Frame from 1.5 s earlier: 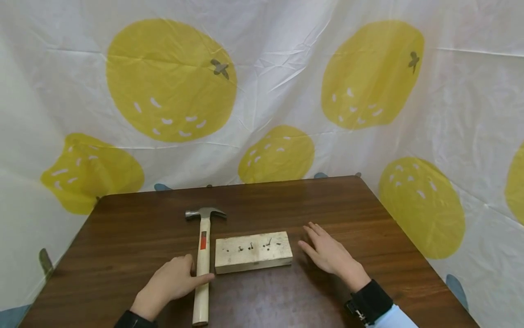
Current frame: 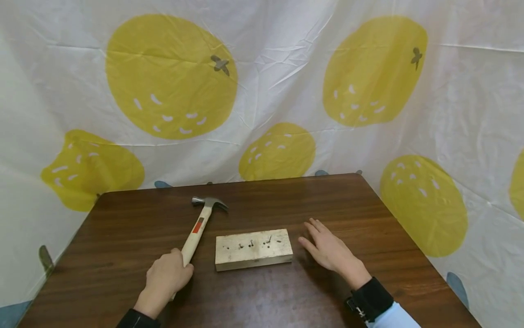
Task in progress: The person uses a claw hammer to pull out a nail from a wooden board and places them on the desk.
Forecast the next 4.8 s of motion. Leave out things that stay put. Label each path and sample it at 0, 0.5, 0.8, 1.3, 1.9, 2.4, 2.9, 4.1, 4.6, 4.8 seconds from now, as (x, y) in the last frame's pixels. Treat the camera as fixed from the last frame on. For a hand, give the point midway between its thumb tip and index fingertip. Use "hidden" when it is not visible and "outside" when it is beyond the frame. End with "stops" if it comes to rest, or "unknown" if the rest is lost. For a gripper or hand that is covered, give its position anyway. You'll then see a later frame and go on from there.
wooden-handled claw hammer: (193, 240) (190, 237) (190, 236) (189, 236) (188, 235) (192, 231) (203, 226) (234, 229) (242, 235) (243, 237)
left hand: (186, 258) (183, 253) (182, 253) (182, 252) (181, 252) (184, 247) (193, 241) (216, 242) (222, 246) (223, 246)

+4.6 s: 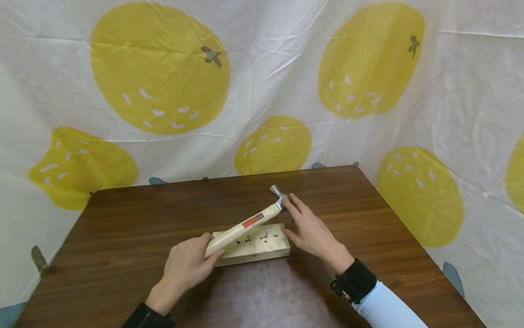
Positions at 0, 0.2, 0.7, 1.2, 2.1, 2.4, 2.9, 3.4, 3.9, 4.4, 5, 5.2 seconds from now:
wooden-handled claw hammer: (238, 231) (240, 232) (241, 234) (244, 233) (246, 235) (247, 235) (247, 235) (243, 232) (242, 227) (241, 220) (253, 198) (258, 195)
left hand: (218, 242) (219, 243) (221, 244) (223, 243) (226, 244) (226, 244) (225, 232) (200, 215) (177, 211) (188, 216) (208, 224) (215, 227)

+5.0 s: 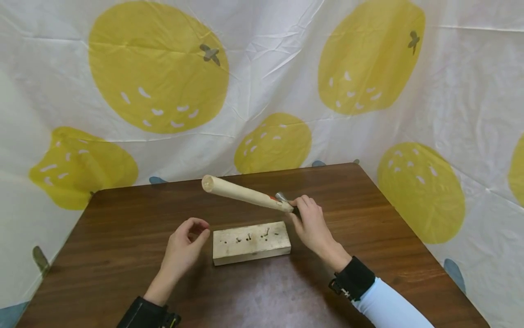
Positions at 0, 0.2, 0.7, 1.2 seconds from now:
wooden-handled claw hammer: (253, 197) (258, 193) (266, 180) (269, 179)
left hand: (209, 223) (215, 226) (226, 228) (237, 225)
right hand: (283, 206) (280, 207) (276, 209) (271, 214)

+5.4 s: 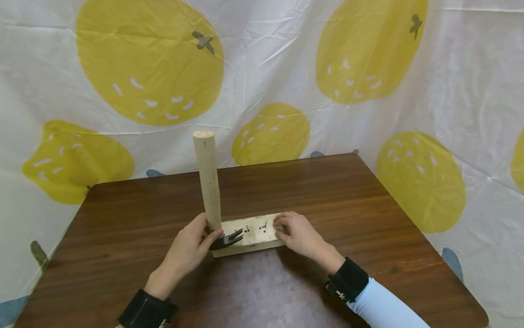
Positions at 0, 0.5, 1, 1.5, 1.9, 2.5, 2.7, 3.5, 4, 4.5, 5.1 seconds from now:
wooden-handled claw hammer: (211, 195) (215, 195) (223, 192) (229, 191) (232, 189) (229, 188) (227, 189) (221, 190) stops

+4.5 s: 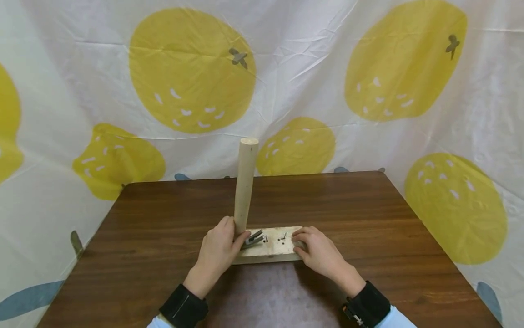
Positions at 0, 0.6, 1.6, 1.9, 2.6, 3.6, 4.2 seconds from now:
wooden-handled claw hammer: (243, 198) (242, 198) (241, 197) (234, 198) (227, 200) (206, 200) (203, 201)
right hand: (286, 239) (286, 239) (286, 240) (286, 240) (286, 240) (286, 239) (268, 227)

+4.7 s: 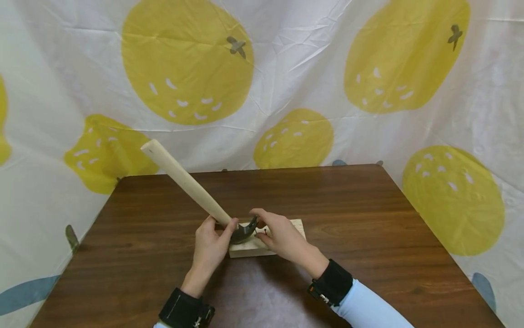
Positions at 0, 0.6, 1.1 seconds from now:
small dark metal nail: hidden (256, 227) (273, 214)
right hand: (250, 219) (251, 223) (267, 208)

